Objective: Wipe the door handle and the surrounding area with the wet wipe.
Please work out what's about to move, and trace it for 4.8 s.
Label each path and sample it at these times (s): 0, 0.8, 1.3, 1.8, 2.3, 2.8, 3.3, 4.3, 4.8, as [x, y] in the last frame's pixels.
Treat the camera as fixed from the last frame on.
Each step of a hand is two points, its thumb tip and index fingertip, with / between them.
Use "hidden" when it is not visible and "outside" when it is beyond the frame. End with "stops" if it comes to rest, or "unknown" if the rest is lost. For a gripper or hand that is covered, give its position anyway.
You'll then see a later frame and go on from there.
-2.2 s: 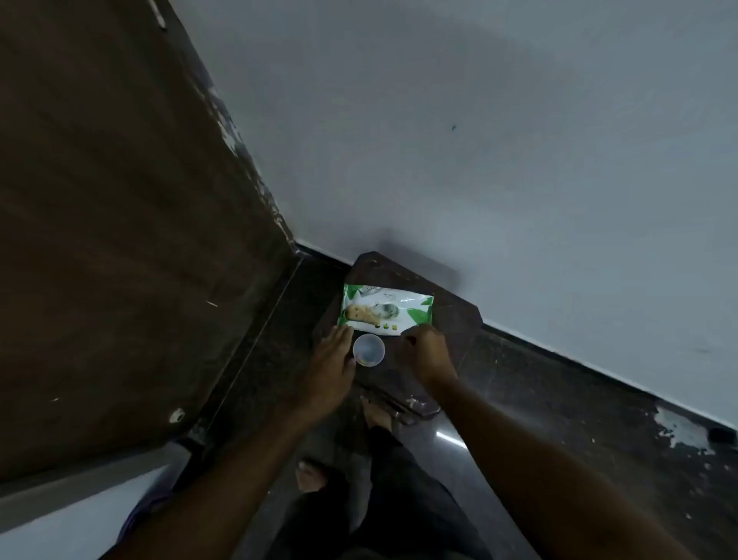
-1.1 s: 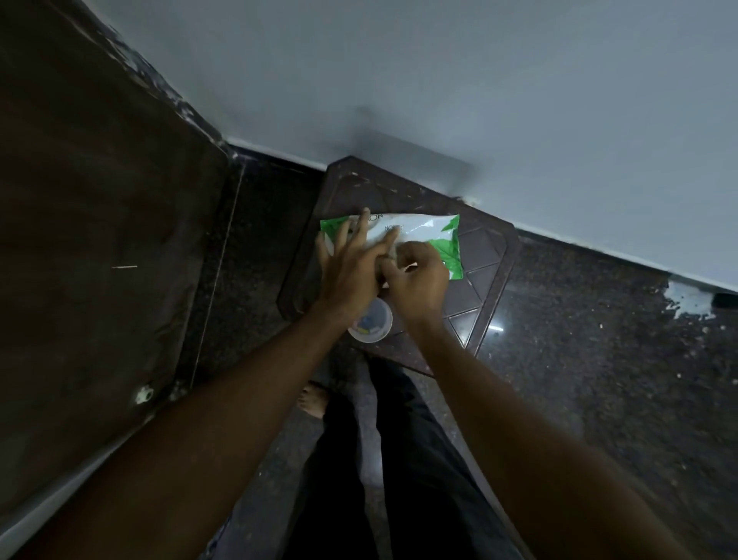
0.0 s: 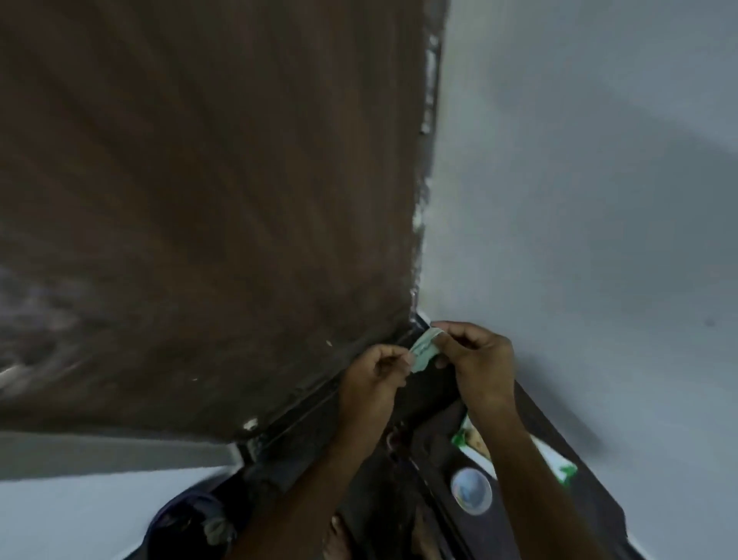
small pale green wet wipe: [424, 349] outside outside outside outside outside outside outside outside
left hand: [407, 355]/[410, 357] outside outside outside outside outside outside outside outside
right hand: [436, 335]/[431, 326] [23, 428]/outside outside outside outside outside outside outside outside

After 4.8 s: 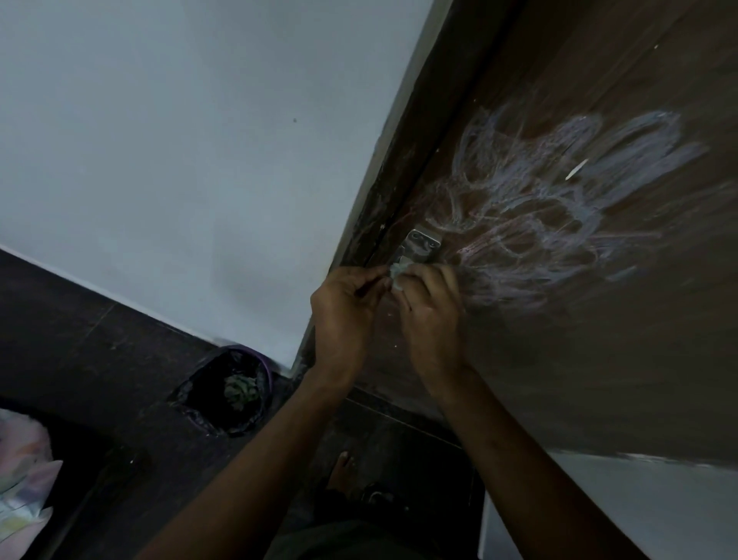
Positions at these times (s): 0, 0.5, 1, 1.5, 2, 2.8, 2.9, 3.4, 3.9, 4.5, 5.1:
small pale green wet wipe: [399, 271] [413, 280] [428, 289] [455, 317] [419, 299] [450, 318] [435, 311] [457, 301] [390, 291] [388, 270] [385, 273]
left hand: [386, 282]/[384, 267] [398, 287]/[399, 273] [411, 294]/[413, 278] [403, 291]/[404, 276] [388, 286]/[389, 270] [400, 296]/[399, 280] [408, 294]/[405, 277] [390, 288]/[388, 270] [397, 290]/[398, 271] [386, 295]/[394, 272] [382, 281]/[380, 270]
right hand: [401, 292]/[402, 281] [409, 296]/[413, 279] [431, 301]/[438, 284] [456, 322]/[453, 315] [415, 311]/[415, 298] [450, 321]/[449, 319] [430, 312]/[427, 308] [458, 313]/[456, 303] [392, 296]/[386, 286] [384, 288]/[380, 287] [398, 335]/[387, 322]

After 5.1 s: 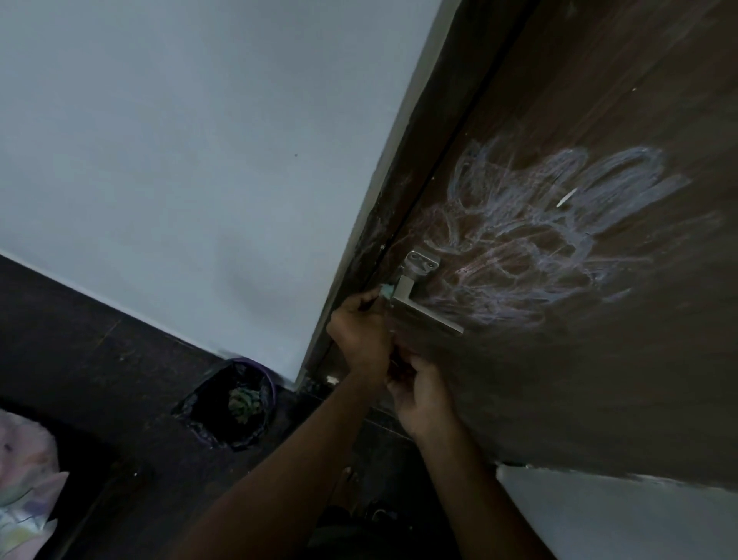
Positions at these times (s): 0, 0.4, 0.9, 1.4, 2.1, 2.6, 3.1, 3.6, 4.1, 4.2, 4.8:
small pale green wet wipe: [386, 291] [387, 297] [418, 296] [387, 278] [416, 265] [425, 263] [446, 280] [417, 277] [419, 280] [438, 277] [424, 289]
left hand: [383, 299]/[381, 288] [391, 313]/[387, 303] [400, 322]/[410, 310] [383, 288]/[380, 275] [402, 274]/[399, 259] [411, 274]/[410, 260] [432, 290]/[433, 274] [406, 281]/[407, 267] [391, 279]/[399, 254] [385, 278]/[394, 256] [380, 307]/[391, 299]
right hand: [399, 352]/[388, 339] [405, 347]/[398, 335] [407, 339]/[392, 328] [400, 342]/[394, 330] [388, 336]/[379, 336] unknown

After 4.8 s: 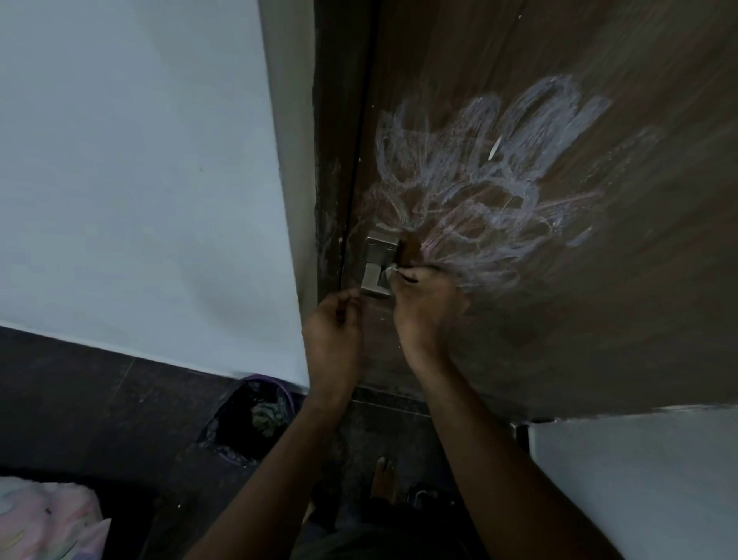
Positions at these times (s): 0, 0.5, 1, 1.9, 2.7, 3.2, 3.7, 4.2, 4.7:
small pale green wet wipe: [391, 272] [387, 274] [355, 289] [379, 230] [354, 274] [382, 285] [381, 296] [437, 310] [416, 295]
left hand: [351, 300]/[361, 289] [388, 302]/[404, 294] [369, 302]/[377, 298] [366, 240]/[364, 219] [352, 284]/[359, 289] [384, 300]/[388, 291] [356, 297]/[355, 287] [407, 307]/[410, 293] [365, 301]/[369, 290]
right hand: [389, 268]/[385, 275] [393, 276]/[382, 282] [409, 280]/[398, 275] [396, 279]/[388, 272] [362, 308]/[358, 271] [393, 308]/[392, 291] [395, 303]/[383, 294] [428, 317]/[425, 308] [428, 290]/[418, 289]

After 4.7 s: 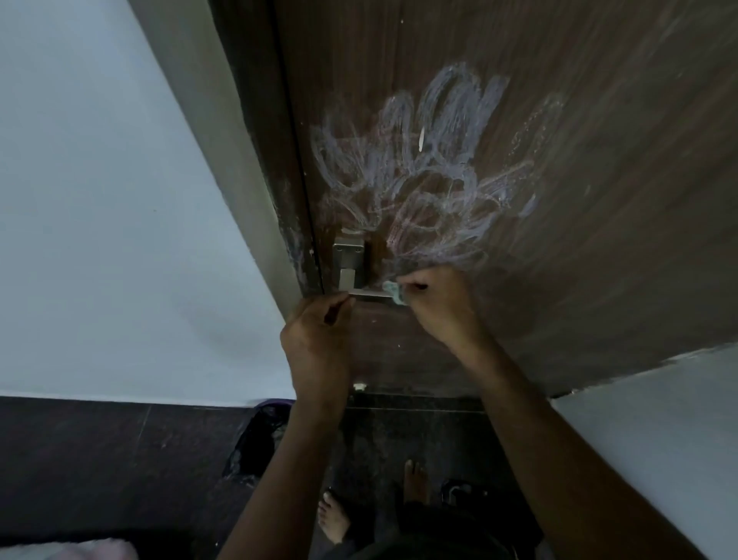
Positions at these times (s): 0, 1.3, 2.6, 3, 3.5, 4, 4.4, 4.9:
small pale green wet wipe: [394, 291] [362, 290] [271, 176] [290, 251] [302, 271] [312, 266] [314, 281] [329, 283]
left hand: [345, 305]/[348, 295] [334, 303]/[334, 290] [307, 295]/[315, 287] [310, 287]/[314, 279] unknown
right hand: [404, 285]/[395, 286] [373, 314]/[359, 294] [292, 181]/[287, 193] [310, 231]/[307, 241] [322, 286]/[318, 286] [339, 281]/[336, 278] [348, 282]/[346, 277] [357, 287]/[353, 282]

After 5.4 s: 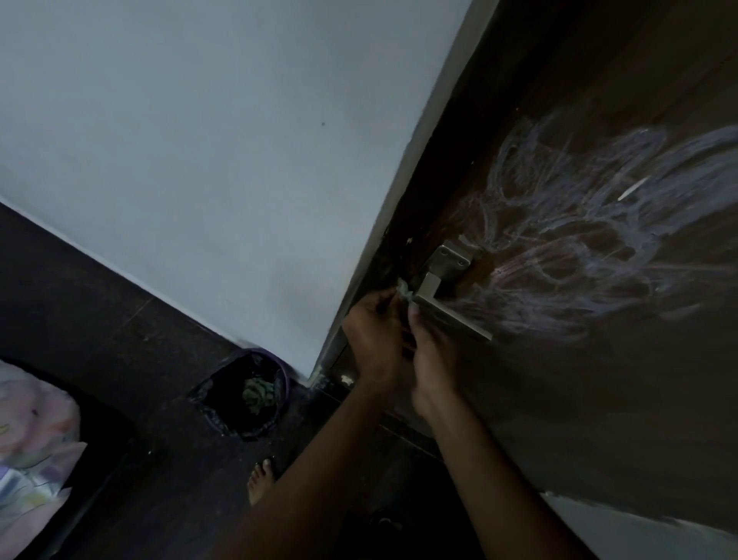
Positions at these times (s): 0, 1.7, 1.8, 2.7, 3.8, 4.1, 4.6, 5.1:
small pale green wet wipe: [405, 290] hidden hidden [457, 318] [501, 355] [497, 349] [491, 355] [572, 351]
left hand: [400, 299]/[405, 287] [387, 321]/[396, 318] [384, 326]/[393, 332] [398, 318]/[415, 313] [452, 355]/[469, 350] [439, 339]/[446, 342] [451, 361]/[469, 343] [456, 395]/[442, 338]

